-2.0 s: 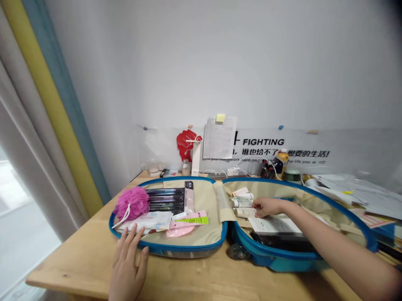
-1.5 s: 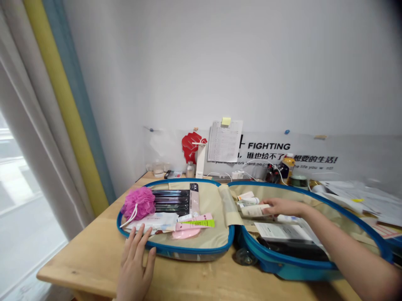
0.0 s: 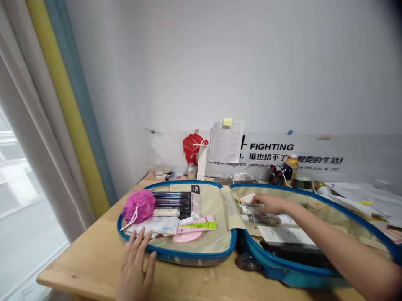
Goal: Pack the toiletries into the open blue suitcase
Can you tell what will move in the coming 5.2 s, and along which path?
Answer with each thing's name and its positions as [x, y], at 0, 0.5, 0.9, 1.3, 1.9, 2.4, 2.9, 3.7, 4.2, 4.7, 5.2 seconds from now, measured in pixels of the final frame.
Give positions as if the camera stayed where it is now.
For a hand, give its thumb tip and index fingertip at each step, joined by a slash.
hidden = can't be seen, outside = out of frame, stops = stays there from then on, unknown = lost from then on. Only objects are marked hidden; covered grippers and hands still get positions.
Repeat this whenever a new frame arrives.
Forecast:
small clear bottle: [251, 209] [252, 208] [206, 205] [199, 213] [199, 213] [199, 213] [199, 213] hidden hidden hidden hidden
small white tube: [250, 200] [250, 200] [250, 199] [250, 199] [249, 198] [228, 184] [200, 206] stops
small peach packet: [249, 201] [249, 201] [249, 201] [249, 201] [249, 201] [249, 201] [249, 201] [248, 202] [247, 203] [208, 190] [198, 198]
right hand: [252, 208]/[252, 205] [251, 208]/[254, 206] [211, 206]/[214, 202] [208, 203]/[208, 200] [249, 205]/[249, 201] [231, 191]/[231, 187] [201, 205]/[202, 200] unknown

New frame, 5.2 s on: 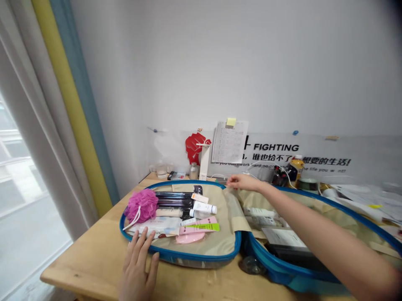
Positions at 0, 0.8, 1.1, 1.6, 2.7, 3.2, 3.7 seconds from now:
white and green spray bottle: [261, 212] [252, 211] [253, 210] [206, 195] [171, 218] stops
clear bottle with silver cap: [264, 222] [264, 222] [264, 222] hidden [265, 221] [262, 210] [204, 192]
right hand: [226, 189]/[226, 188] [254, 213]/[255, 211] [254, 209]/[255, 210] [210, 199]/[208, 193] [257, 211]/[261, 212] [257, 207]/[259, 208] [206, 195]/[206, 190]

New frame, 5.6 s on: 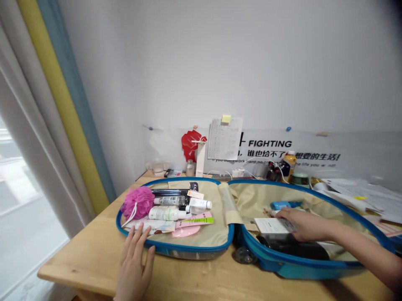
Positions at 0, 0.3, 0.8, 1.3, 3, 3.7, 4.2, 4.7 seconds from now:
long white box: hidden [259, 193] [169, 182] [165, 189] [169, 189] stops
black bottle: [295, 248] [295, 248] [295, 248] [295, 248] [286, 222] [161, 228] [159, 229] [160, 231]
left hand: [150, 246]/[149, 227] [150, 246]/[149, 227] [150, 245]/[150, 227] [150, 245]/[149, 227] [150, 246]/[149, 227] [153, 238]/[150, 220] [163, 231]/[168, 217] [160, 233]/[167, 219]

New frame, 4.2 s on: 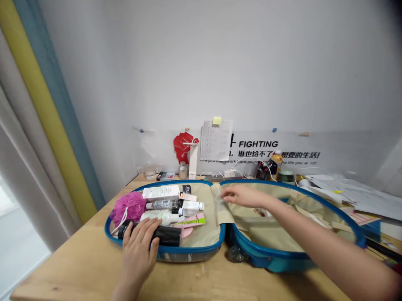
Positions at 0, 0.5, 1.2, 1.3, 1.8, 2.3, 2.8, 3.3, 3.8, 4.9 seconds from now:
small blue bottle: hidden hidden hidden [227, 181] [157, 205] stops
large white tube: [274, 212] [274, 212] [274, 212] [274, 212] [274, 212] [275, 212] [275, 212] [269, 204] [215, 190] [156, 219]

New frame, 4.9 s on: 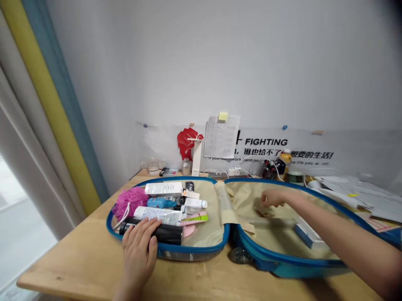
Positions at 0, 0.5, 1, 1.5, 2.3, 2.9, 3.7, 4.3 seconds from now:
tiny brown bottle: [260, 213] [259, 210] [228, 183] [184, 201] stops
pack of cotton swabs: hidden hidden hidden hidden [315, 224] [174, 194] [154, 200] [154, 200]
right hand: [255, 199]/[256, 197] [254, 214]/[255, 212] [229, 190]/[230, 190] [210, 185]/[210, 183] [310, 237]/[298, 219] [173, 207]/[175, 185] [245, 194]/[248, 186] unknown

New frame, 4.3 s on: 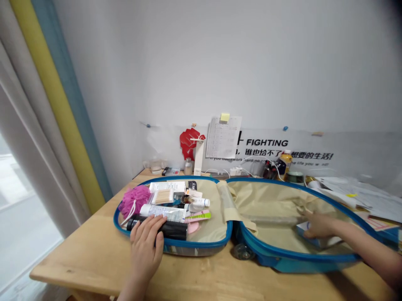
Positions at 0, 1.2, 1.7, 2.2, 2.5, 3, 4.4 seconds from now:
blue suitcase: [245, 222] [245, 222] [245, 222] [239, 226] [222, 225] [186, 220] [185, 221]
left hand: [158, 233]/[166, 219] [158, 233]/[165, 216] [216, 247]/[219, 239] [203, 241]/[207, 242] [174, 241]/[178, 241] [125, 238]/[127, 236] unknown

